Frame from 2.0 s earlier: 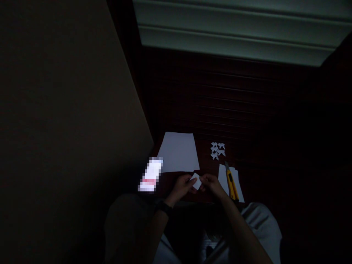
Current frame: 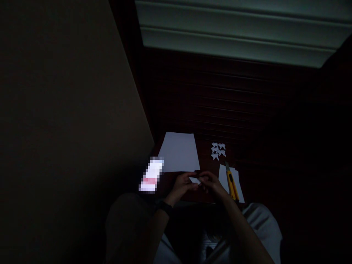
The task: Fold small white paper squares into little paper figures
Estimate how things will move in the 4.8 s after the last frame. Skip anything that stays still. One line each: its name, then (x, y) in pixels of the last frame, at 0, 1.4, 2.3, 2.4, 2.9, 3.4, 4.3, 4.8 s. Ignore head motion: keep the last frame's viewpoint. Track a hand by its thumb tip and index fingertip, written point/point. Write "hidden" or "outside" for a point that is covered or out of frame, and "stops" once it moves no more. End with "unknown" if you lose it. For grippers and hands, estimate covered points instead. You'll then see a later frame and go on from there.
small folded white paper: (195, 180) (197, 181) (203, 188) (203, 188) (197, 178) (196, 178) (194, 183) (198, 181)
left hand: (198, 184)/(197, 175) (194, 175)/(195, 178) (201, 185)/(199, 192) (201, 185)/(199, 192) (196, 179)/(196, 185) (196, 178)/(196, 182) (194, 176)/(194, 181) (194, 176)/(195, 181)
right hand: (203, 180)/(200, 178) (198, 183)/(200, 189) (200, 178)/(202, 184) (201, 178)/(203, 184) (200, 179)/(201, 188) (201, 179)/(202, 188) (199, 182)/(201, 188) (204, 176)/(204, 183)

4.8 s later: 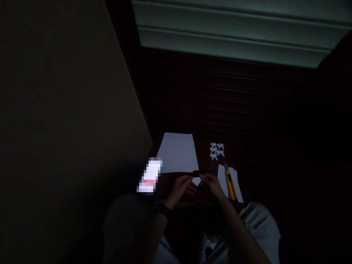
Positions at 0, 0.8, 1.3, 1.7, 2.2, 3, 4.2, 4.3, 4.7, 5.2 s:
left hand: (192, 177)/(194, 181) (197, 183)/(197, 188) (199, 187)/(198, 177) (199, 188)/(199, 180) (197, 182)/(198, 184) (195, 180)/(196, 180) (193, 177)/(193, 180) stops
right hand: (202, 176)/(202, 183) (200, 179)/(201, 186) (203, 175)/(203, 183) (202, 174)/(203, 182) (202, 176)/(200, 181) (201, 178)/(202, 180) (200, 179)/(199, 180) (200, 181)/(199, 178) (200, 181)/(198, 174) (199, 182)/(198, 173)

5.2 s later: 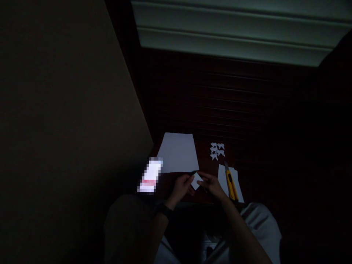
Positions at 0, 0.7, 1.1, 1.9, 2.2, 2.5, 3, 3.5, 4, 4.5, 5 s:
left hand: (193, 177)/(194, 182) (195, 181)/(195, 178) (194, 180)/(195, 177) (192, 179)/(195, 178) (192, 179)/(194, 177) (192, 178)/(194, 177) (194, 180)/(194, 174) (195, 180)/(195, 178) stops
right hand: (200, 182)/(199, 173) (201, 180)/(199, 176) (201, 180)/(199, 177) (202, 182)/(199, 179) (202, 180)/(199, 177) (202, 181)/(199, 178) (203, 177)/(201, 181) (202, 177)/(201, 182) (200, 183)/(200, 178) (201, 183)/(198, 179) (199, 185)/(197, 182)

